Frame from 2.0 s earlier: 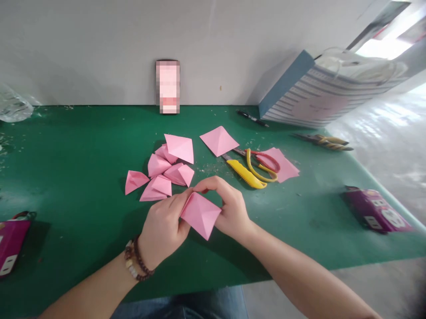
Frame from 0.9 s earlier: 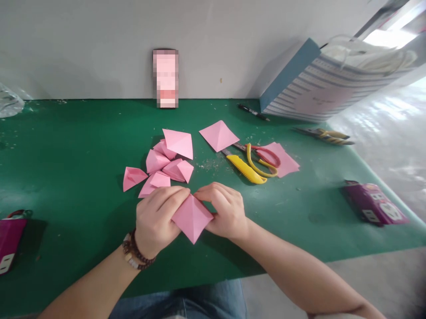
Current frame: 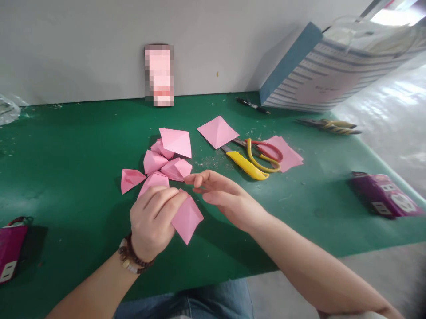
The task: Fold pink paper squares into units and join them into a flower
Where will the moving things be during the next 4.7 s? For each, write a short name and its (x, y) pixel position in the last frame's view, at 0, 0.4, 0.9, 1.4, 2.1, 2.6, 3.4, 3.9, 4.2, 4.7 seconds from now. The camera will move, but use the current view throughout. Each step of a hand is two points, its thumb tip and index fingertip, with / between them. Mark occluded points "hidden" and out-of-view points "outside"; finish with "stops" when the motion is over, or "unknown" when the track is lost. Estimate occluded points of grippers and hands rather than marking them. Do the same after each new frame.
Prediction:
pink paper square folded into a unit: (186, 218) (188, 224) (186, 211) (186, 201) (187, 198) (189, 203) (187, 206) (180, 201) (182, 197) (187, 197)
left hand: (176, 198)/(189, 194) (182, 200)/(191, 199) (177, 197)/(184, 193) (179, 197)/(187, 189) (179, 199)/(191, 183) (186, 198)/(185, 173) (185, 195)/(187, 194) (174, 194)/(183, 184) (181, 193)/(182, 178) (184, 197)/(187, 182)
right hand: (203, 197)/(196, 187) (192, 202)/(193, 198) (191, 239)/(184, 195) (190, 203)/(182, 190) (192, 196)/(192, 199) (196, 194)/(194, 197) (193, 196)/(195, 191) (192, 196)/(186, 197) (192, 195)/(187, 190) (194, 195)/(194, 198)

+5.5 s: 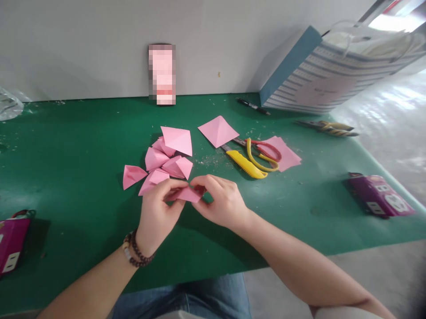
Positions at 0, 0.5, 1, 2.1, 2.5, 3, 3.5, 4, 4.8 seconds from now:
pink paper square folded into a unit: (187, 194) (182, 197) (189, 190) (189, 182) (191, 189) (199, 171) stops
pink folded paper unit: (158, 176) (158, 176) (158, 176) (158, 176) (158, 176) (158, 176) (161, 179) (136, 152) (128, 152)
left hand: (184, 192)/(189, 186) (183, 194)/(185, 187) (191, 192)/(183, 176) (178, 182)/(174, 177) (186, 188)/(186, 185) (148, 192)/(146, 176) (166, 178)/(169, 177) (130, 148)/(132, 146) (122, 170)/(126, 168)
right hand: (196, 192)/(191, 188) (196, 199)/(192, 201) (205, 186)/(200, 193) (198, 191)/(195, 182) (200, 193)/(195, 184) (207, 182)/(201, 154) (205, 190)/(196, 162) (206, 187)/(199, 163) (198, 182)/(191, 169)

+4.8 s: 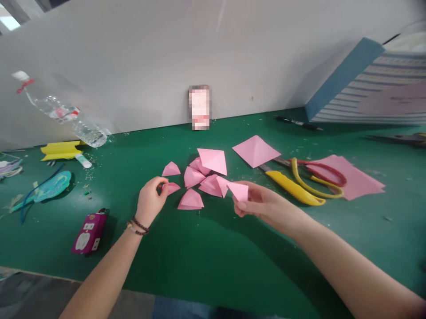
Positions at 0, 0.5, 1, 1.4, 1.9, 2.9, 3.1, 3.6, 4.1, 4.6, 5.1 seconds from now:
pink paper square folded into a unit: (239, 191) (230, 194) (229, 220) (231, 228) (232, 224) (214, 212) (212, 210) (207, 212) stops
pink folded paper unit: (172, 188) (215, 213) (219, 228) (220, 242) (225, 235) (214, 214) (212, 212) (207, 214) stops
pink folded paper unit: (191, 201) (191, 201) (191, 201) (191, 201) (191, 201) (192, 202) (187, 200) (182, 198) (186, 205) stops
left hand: (167, 185)/(169, 183) (205, 209)/(225, 196) (212, 215)/(238, 192) (201, 219)/(243, 207) (210, 216)/(233, 216) (188, 205)/(197, 194) (181, 203)/(189, 191) (180, 203)/(183, 190) (184, 218)/(183, 197) (182, 200)/(178, 190) (182, 189)/(182, 179)
right hand: (235, 201)/(227, 188) (230, 207)/(221, 197) (233, 240)/(221, 224) (236, 251)/(228, 237) (239, 250)/(221, 220) (222, 219)/(214, 207) (215, 218)/(209, 202) (213, 215)/(208, 202) (212, 186)/(210, 176) (212, 191)/(208, 179) (209, 178)/(207, 173)

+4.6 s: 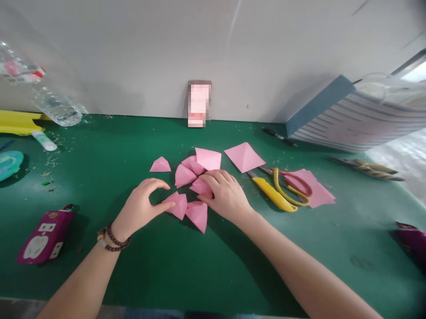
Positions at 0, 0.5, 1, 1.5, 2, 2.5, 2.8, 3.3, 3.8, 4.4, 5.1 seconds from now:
pink folded paper unit: (208, 186) (217, 184) (227, 193) (227, 193) (227, 193) (227, 193) (227, 193) (227, 193) (227, 193) (227, 193) (247, 184)
creased pink paper square: (208, 159) (208, 159) (212, 155) (228, 150) stops
pink folded paper unit: hidden hidden (204, 165) (204, 165) (206, 161) (207, 160) stops
left hand: (174, 200)/(169, 189) (172, 188)/(174, 177) (170, 189)/(173, 180) (171, 187)/(173, 180) (170, 187)/(173, 181) (167, 189)/(173, 173) (165, 192)/(174, 172) (163, 191)/(172, 170) (153, 179)/(155, 168) (169, 165)/(168, 153) (195, 210)/(203, 190)
right hand: (203, 192)/(200, 179) (204, 178)/(202, 173) (212, 161)/(206, 157) (216, 165)/(206, 151) (204, 163)/(195, 150) (194, 164)/(186, 152) (195, 176)/(175, 168) (198, 179)/(181, 174) (211, 171)/(199, 163) (244, 186)/(240, 173) (251, 188)/(244, 172)

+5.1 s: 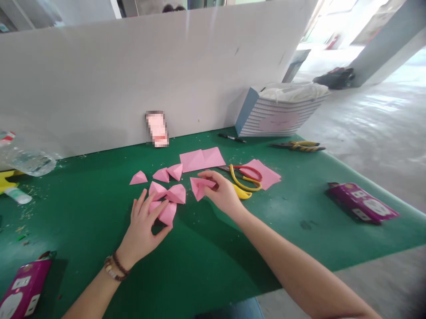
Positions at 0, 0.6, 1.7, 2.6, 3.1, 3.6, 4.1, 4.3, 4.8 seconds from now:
pink folded paper unit: (200, 187) (179, 220) (153, 204) (170, 212) (178, 222) (180, 220) (179, 227) (177, 224) (178, 220)
pink folded paper unit: (176, 193) (176, 193) (178, 194) (204, 196) (186, 217) (186, 213) (185, 224) (184, 221) (182, 215)
left hand: (167, 222)/(169, 201) (177, 216)/(178, 207) (157, 199)/(158, 200) (170, 206)/(174, 205) (178, 217)/(185, 204) (179, 214)/(184, 204) (179, 232)/(189, 212) (177, 226)/(180, 205) (173, 212)/(178, 204)
right hand: (207, 189)/(198, 178) (186, 224)/(178, 214) (180, 197)/(180, 185) (204, 187)/(199, 187) (189, 208)/(187, 208) (192, 208)/(194, 210) (190, 218)/(189, 216) (190, 216)/(184, 205) (190, 216)/(179, 202)

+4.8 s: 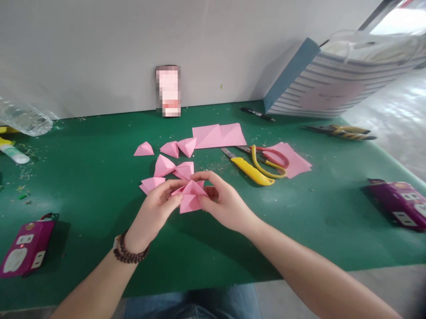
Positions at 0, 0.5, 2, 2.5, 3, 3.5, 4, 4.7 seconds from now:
pink folded paper unit: (188, 199) (189, 199) (179, 200) (183, 205) (188, 208) (183, 206) (192, 210) (182, 199)
pink folded paper unit: (193, 195) (193, 196) (183, 198) (187, 203) (191, 205) (186, 204) (194, 208) (184, 196)
left hand: (184, 190)/(189, 182) (189, 195)/(189, 183) (184, 197)/(180, 188) (186, 200)/(186, 191) (186, 197)/(190, 190) (183, 201)/(185, 192) (191, 199)/(194, 198) (180, 197)/(184, 186)
right hand: (202, 197)/(190, 180) (198, 199)/(188, 183) (198, 199)/(196, 202) (193, 200)/(186, 194) (200, 202)/(193, 201) (193, 206)/(187, 193) (202, 198)/(194, 198) (195, 196)/(191, 189)

